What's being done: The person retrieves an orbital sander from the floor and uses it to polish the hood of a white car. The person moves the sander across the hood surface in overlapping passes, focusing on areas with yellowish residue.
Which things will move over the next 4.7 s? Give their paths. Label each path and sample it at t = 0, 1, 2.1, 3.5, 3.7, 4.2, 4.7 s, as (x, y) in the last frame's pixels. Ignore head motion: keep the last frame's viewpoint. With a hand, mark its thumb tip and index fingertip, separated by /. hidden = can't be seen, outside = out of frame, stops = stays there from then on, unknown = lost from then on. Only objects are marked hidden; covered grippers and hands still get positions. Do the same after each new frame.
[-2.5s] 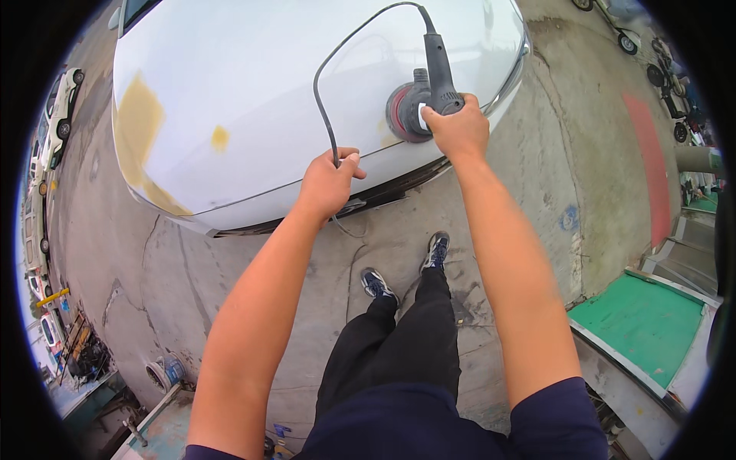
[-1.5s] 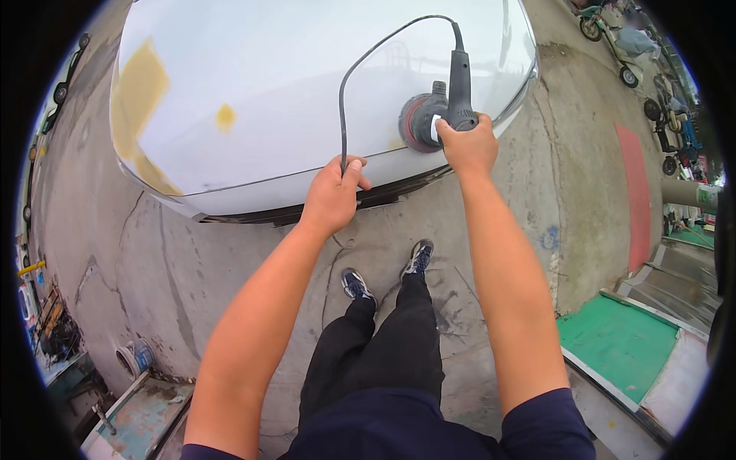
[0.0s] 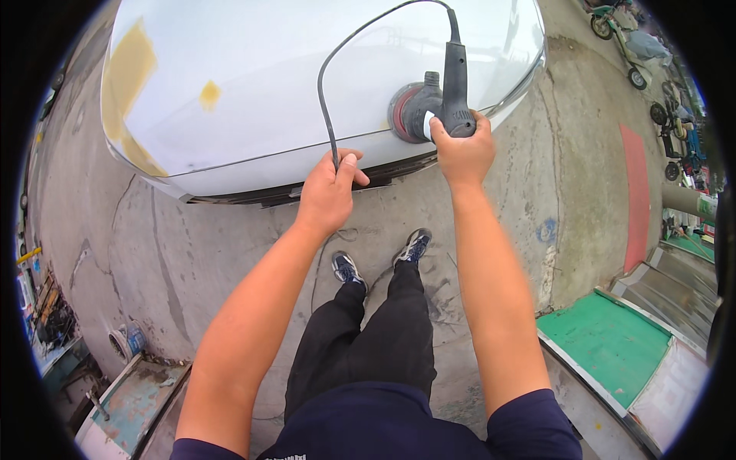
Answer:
gray orbital sander: (439, 106) (468, 84) (453, 87) (417, 93) (446, 87) (443, 81) (468, 88)
black sander power cord: (320, 80) (394, 52) (402, 42) (359, 57) (399, 44) (402, 53) (434, 45)
left hand: (350, 157)/(358, 158) (480, 117)/(437, 101) (464, 113)/(430, 93) (426, 124)/(398, 104) (459, 114)/(428, 96) (454, 108)/(425, 100) (474, 115)/(446, 100)
right hand: (434, 120)/(467, 115) (454, 104)/(480, 102) (435, 101)/(462, 100) (395, 115)/(430, 108) (426, 103)/(455, 102) (432, 100)/(455, 96) (457, 105)/(475, 104)

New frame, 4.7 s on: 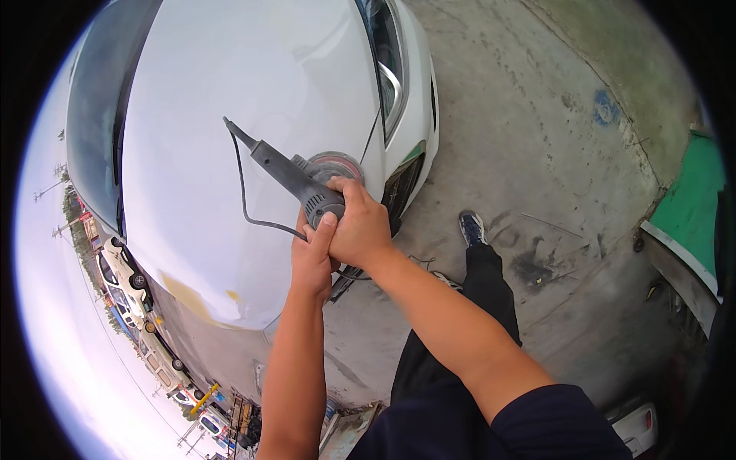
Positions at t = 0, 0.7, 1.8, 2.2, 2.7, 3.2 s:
gray orbital sander: (312, 185) (329, 181) (307, 215) (318, 203) (314, 217) (293, 243)
black sander power cord: (248, 220) (252, 205) (245, 251) (258, 238) (251, 246) (245, 286)
left hand: (330, 215)/(321, 198) (351, 215)/(328, 196) (330, 243)/(318, 221) (344, 231)/(328, 213) (339, 248)/(322, 225) (311, 272)/(307, 252)
right hand: (311, 225)/(333, 184) (321, 224)/(353, 182) (307, 251)/(328, 211) (320, 240)/(341, 198) (315, 256)/(340, 213) (303, 274)/(311, 242)

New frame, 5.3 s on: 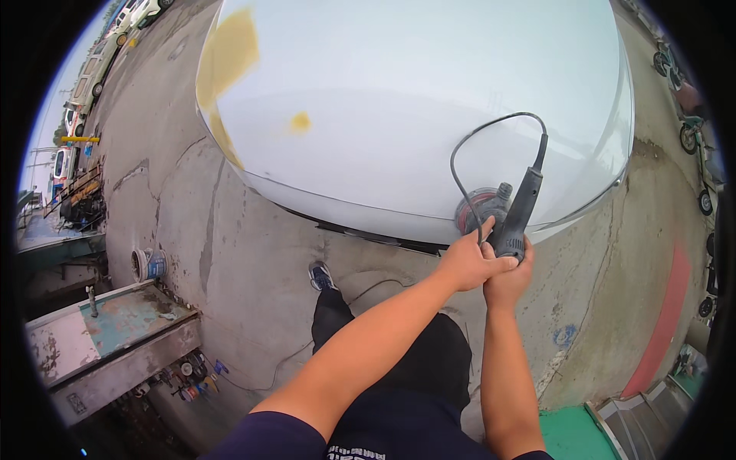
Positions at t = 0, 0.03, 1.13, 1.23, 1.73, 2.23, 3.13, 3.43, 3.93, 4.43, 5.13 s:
gray orbital sander: (503, 215) (491, 208) (315, 122) (323, 125) (319, 115) (343, 120) (325, 156) (330, 128) (333, 114) (353, 140) (245, 151)
black sander power cord: (452, 159) (432, 156) (272, 101) (282, 98) (239, 82) (260, 66) (259, 71) (261, 62) (267, 58) (261, 74) (205, 95)
left hand: (509, 263)/(480, 221) (499, 256)/(469, 216) (303, 150)/(326, 145) (310, 154)/(326, 145) (235, 136)/(258, 130) (238, 118)/(256, 121) (231, 125)/(244, 135) (236, 121)/(250, 131) (248, 122)/(261, 134) (235, 125)/(250, 133) (188, 133)/(197, 136)
right hand: (483, 242)/(520, 234) (471, 237)/(510, 226) (301, 149)/(336, 131) (309, 151)/(347, 137) (307, 127)/(348, 122) (327, 125)/(372, 134) (305, 165)/(348, 176) (314, 139)/(358, 148) (321, 124)/(363, 130) (339, 147)/(383, 159) (233, 167)/(258, 169)

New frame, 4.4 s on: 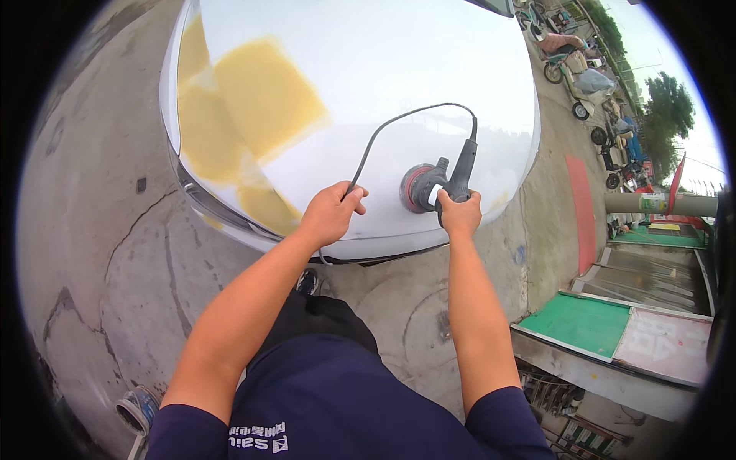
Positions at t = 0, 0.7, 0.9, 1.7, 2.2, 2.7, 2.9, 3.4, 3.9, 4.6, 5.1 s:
gray orbital sander: (442, 185) (339, 218) (319, 203) (277, 52) (335, 121) (278, 75) (269, 56) (297, 133) (261, 86) (257, 98) (275, 139)
black sander power cord: (375, 135) (225, 162) (201, 156) (196, 29) (241, 59) (202, 26) (196, 17) (227, 20) (209, 13) (206, 10) (212, 25)
left hand: (359, 192)/(363, 198) (217, 221)/(225, 221) (185, 212)/(197, 212) (184, 84)/(198, 82) (203, 91)/(214, 99) (177, 60)/(185, 62) (176, 49)/(185, 51) (202, 43)/(209, 49) (194, 36)/(200, 41) (191, 30)/(199, 36) (195, 38)/(203, 46)
right hand: (440, 193)/(467, 194) (337, 240)/(372, 230) (314, 220)/(352, 211) (274, 55)/(314, 46) (329, 121)/(376, 133) (270, 77)/(326, 69) (262, 59)/(314, 49) (286, 141)/(333, 146) (252, 95)/(297, 91) (246, 110)/(292, 107) (265, 151)/(310, 155)

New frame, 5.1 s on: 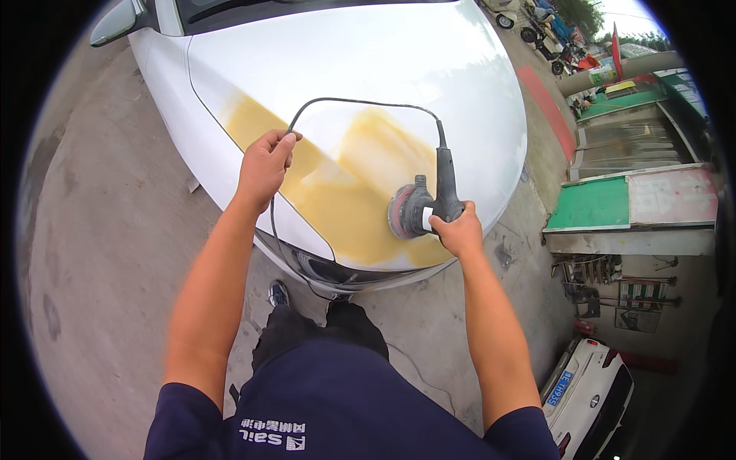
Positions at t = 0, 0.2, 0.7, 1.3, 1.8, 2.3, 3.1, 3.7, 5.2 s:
gray orbital sander: (425, 205) (402, 182) (365, 137) (437, 204) (385, 160) (403, 169) (366, 149) (416, 193) (417, 194)
black sander power cord: (299, 113) (252, 104) (225, 147) (317, 175) (254, 36) (312, 70) (323, 75) (331, 78) (331, 78)
left hand: (292, 136)/(301, 142) (271, 142)/(279, 144) (245, 213)/(249, 222) (246, 259)/(247, 283) (255, 92)/(265, 105) (299, 131)/(309, 108) unknown
right hand: (434, 219)/(462, 207) (412, 195)/(441, 179) (379, 142)/(411, 126) (442, 212)/(470, 204) (391, 169)/(426, 156) (409, 181)/(446, 166) (373, 162)/(411, 144) (424, 210)/(456, 195) (425, 202)/(454, 201)

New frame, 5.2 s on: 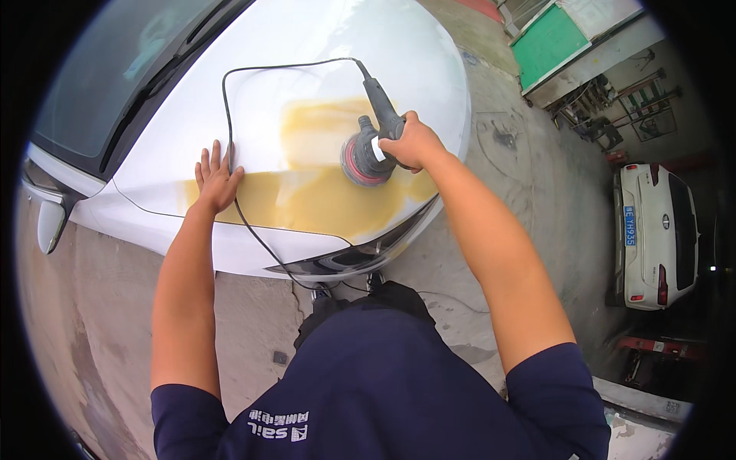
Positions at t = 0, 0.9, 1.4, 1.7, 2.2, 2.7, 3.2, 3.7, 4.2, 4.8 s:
gray orbital sander: (374, 144) (332, 139) (397, 148) (375, 151) (303, 146) (369, 153) (383, 153) (294, 145) (359, 150) (397, 155)
right hand: (384, 145)/(410, 125) (332, 149)/(358, 122) (406, 150)/(430, 133) (387, 156)/(409, 132) (314, 158)/(333, 125) (384, 160)/(403, 130) (397, 160)/(415, 132) (309, 155)/(322, 121) (375, 157)/(392, 126) (410, 164)/(426, 134)

